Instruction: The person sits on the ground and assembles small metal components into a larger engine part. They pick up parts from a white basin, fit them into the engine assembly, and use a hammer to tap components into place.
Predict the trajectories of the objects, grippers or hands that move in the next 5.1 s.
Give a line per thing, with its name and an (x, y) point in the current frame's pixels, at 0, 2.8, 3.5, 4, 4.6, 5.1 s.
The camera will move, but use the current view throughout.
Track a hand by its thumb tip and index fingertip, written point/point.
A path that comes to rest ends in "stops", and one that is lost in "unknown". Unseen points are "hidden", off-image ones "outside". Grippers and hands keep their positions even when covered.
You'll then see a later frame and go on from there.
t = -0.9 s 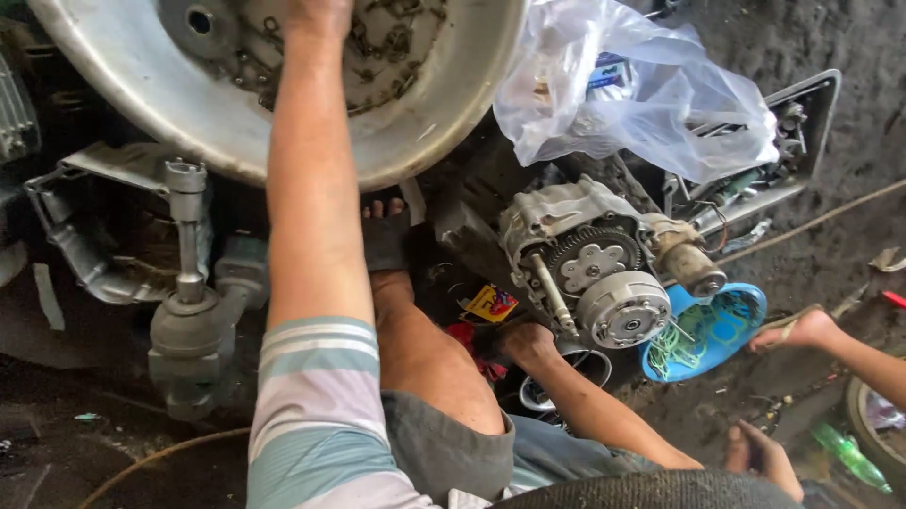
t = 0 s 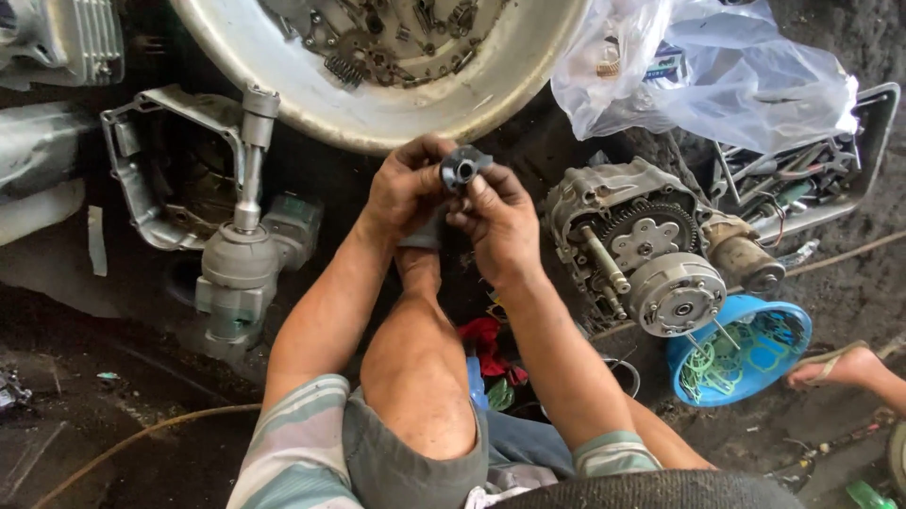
dark round flanged metal part: (463, 170) (489, 196) (479, 214) (478, 212) (478, 192) (484, 186)
left hand: (451, 164)/(452, 155) (421, 51)/(449, 43) (371, 53)/(386, 25) unknown
right hand: (478, 180)/(476, 171) (497, 203)/(493, 194) (486, 215)/(483, 205) (486, 213)/(483, 200) (487, 199)/(487, 188) (485, 199)/(485, 188)

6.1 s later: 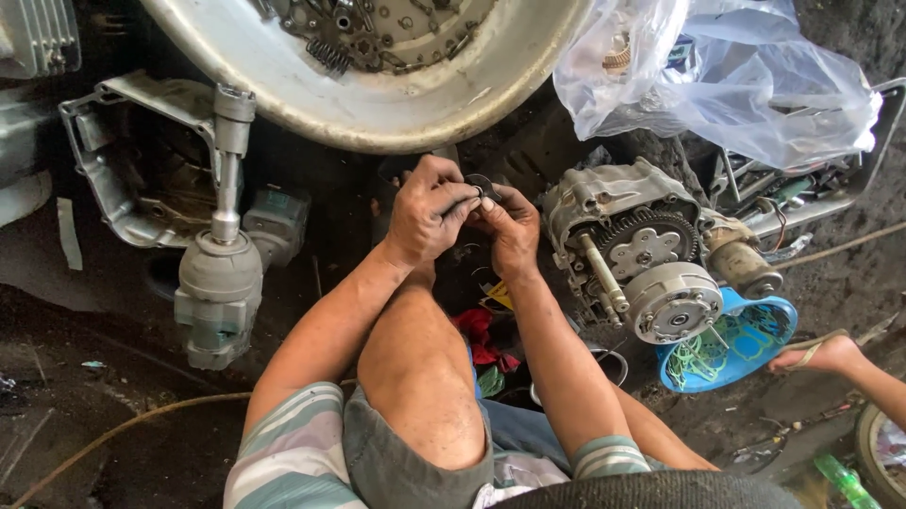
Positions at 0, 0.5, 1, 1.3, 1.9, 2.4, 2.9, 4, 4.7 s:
left hand: (478, 192)/(476, 192) (472, 189)/(468, 193) (475, 196)/(469, 182) (479, 198)/(475, 191) (400, 44)/outside (448, 112)/(440, 79) (342, 78)/(321, 51) (437, 51)/outside (413, 34)/(432, 21)

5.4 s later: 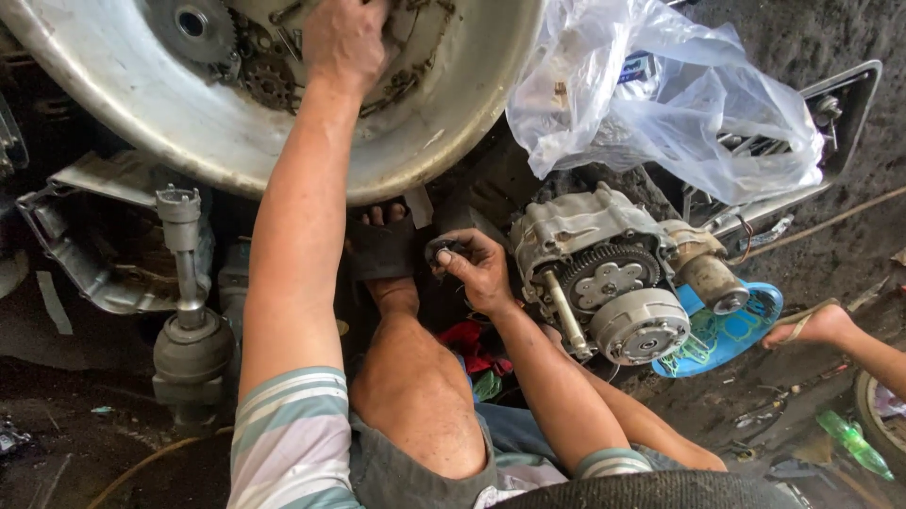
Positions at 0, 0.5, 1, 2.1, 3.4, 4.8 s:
dark round flanged metal part: (444, 253) (444, 253) (443, 253) (446, 255) (445, 252) (531, 458)
left hand: outside (357, 1)/outside (460, 109)/(457, 86) (313, 2)/(297, 4) (290, 63)/(336, 92) (536, 464)/(529, 461)
right hand: (440, 255)/(439, 242) (439, 256)/(440, 245) (438, 255)/(438, 246) (441, 256)/(441, 246) (442, 256)/(442, 247) (538, 452)/(525, 425)

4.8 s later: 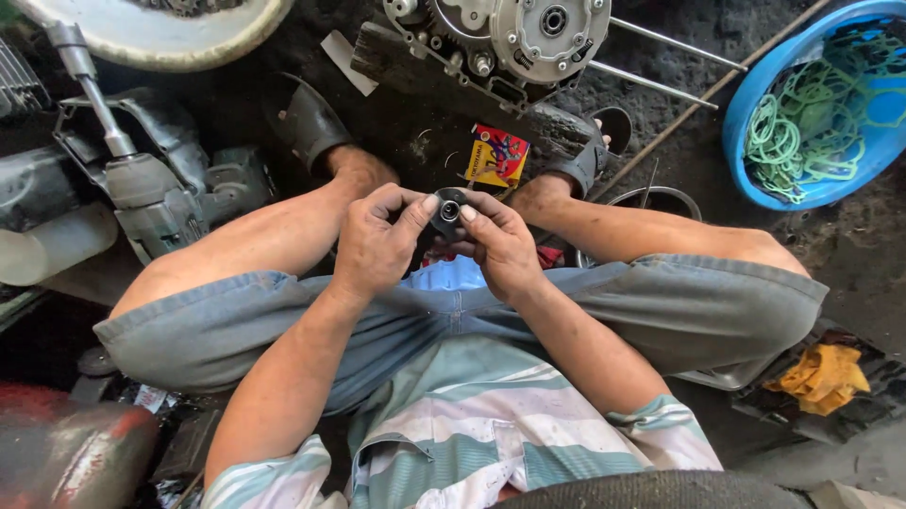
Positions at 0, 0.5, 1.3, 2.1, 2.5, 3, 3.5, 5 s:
dark round flanged metal part: (449, 211) (442, 210) (447, 201) (444, 197) (446, 201) (440, 203) (433, 209) (431, 205)
small metal bushing: hidden hidden (402, 221) (422, 215) (435, 215) (438, 215) hidden hidden
left hand: (430, 194)/(434, 204) (422, 191)/(428, 203) (398, 225)/(395, 213) (422, 213)/(416, 201) (438, 216)/(437, 208) (437, 215)/(433, 216) (433, 217)/(410, 185) (428, 210)/(423, 202)
right hand: (466, 211)/(449, 191) (461, 210)/(450, 193) (464, 205)/(455, 186) (461, 204)/(451, 185) (460, 203)/(450, 183) (453, 206)/(443, 185) (450, 212)/(437, 191) (438, 219)/(434, 191)

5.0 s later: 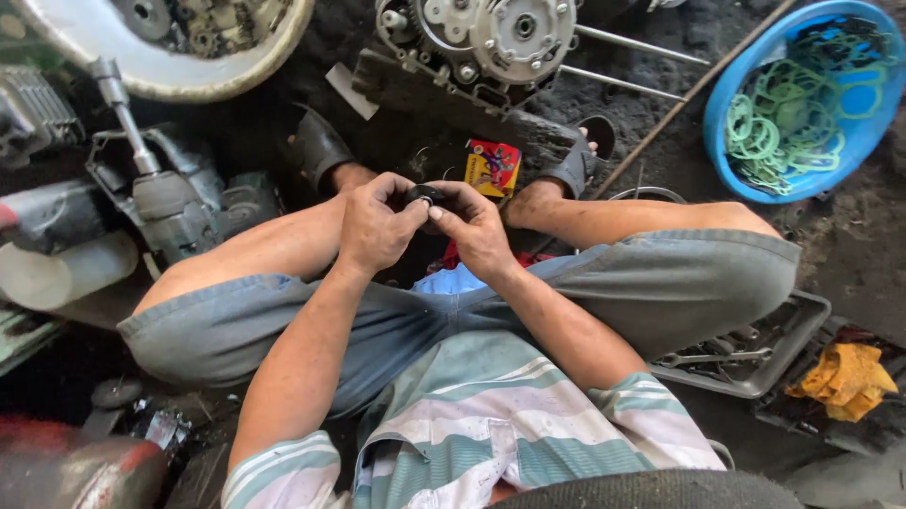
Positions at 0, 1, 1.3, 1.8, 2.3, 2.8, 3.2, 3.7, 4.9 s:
dark round flanged metal part: (425, 198) (436, 200) (473, 138) (557, 21) (570, 155) (582, 46) (523, 31) (511, 34) (515, 32)
left hand: (422, 203)/(418, 197) (420, 196)/(422, 181) (467, 122)/(473, 112) outside (544, 147)/(559, 128) (351, 62)/(362, 55) (335, 63)/(342, 54) (343, 65)/(347, 53) (506, 69)/(486, 21)
right hand: (431, 210)/(426, 185) (437, 205)/(438, 188) (477, 138)/(480, 123) (562, 40)/(550, 25) (517, 120)/(515, 93) (583, 45)/(582, 30) (521, 31)/(534, 19) (519, 33)/(530, 16) (527, 15)/outside

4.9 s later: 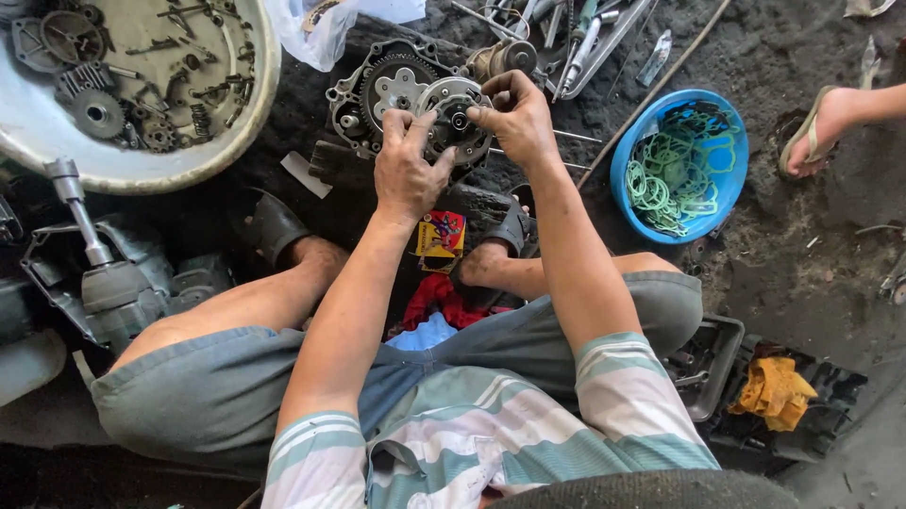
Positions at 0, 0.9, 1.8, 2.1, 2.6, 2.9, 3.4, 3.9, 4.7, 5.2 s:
left hand: (453, 149)/(434, 114) (453, 156)/(435, 118) (428, 177)/(409, 149) (430, 175)/(413, 148) (368, 300)/(355, 277) (154, 193)/(154, 192) (151, 98)/(138, 112) (203, 81)/(146, 73) (93, 100)/(114, 104) (241, 183)/(236, 191)
right hand: (465, 110)/(484, 95) (452, 119)/(481, 91) (453, 118)/(475, 100) (455, 118)/(472, 103) (476, 85)/(491, 70) (432, 205)/(413, 196) (382, 282)/(388, 276) (354, 251)/(361, 256) (370, 259)/(372, 260) (372, 256)/(363, 236)

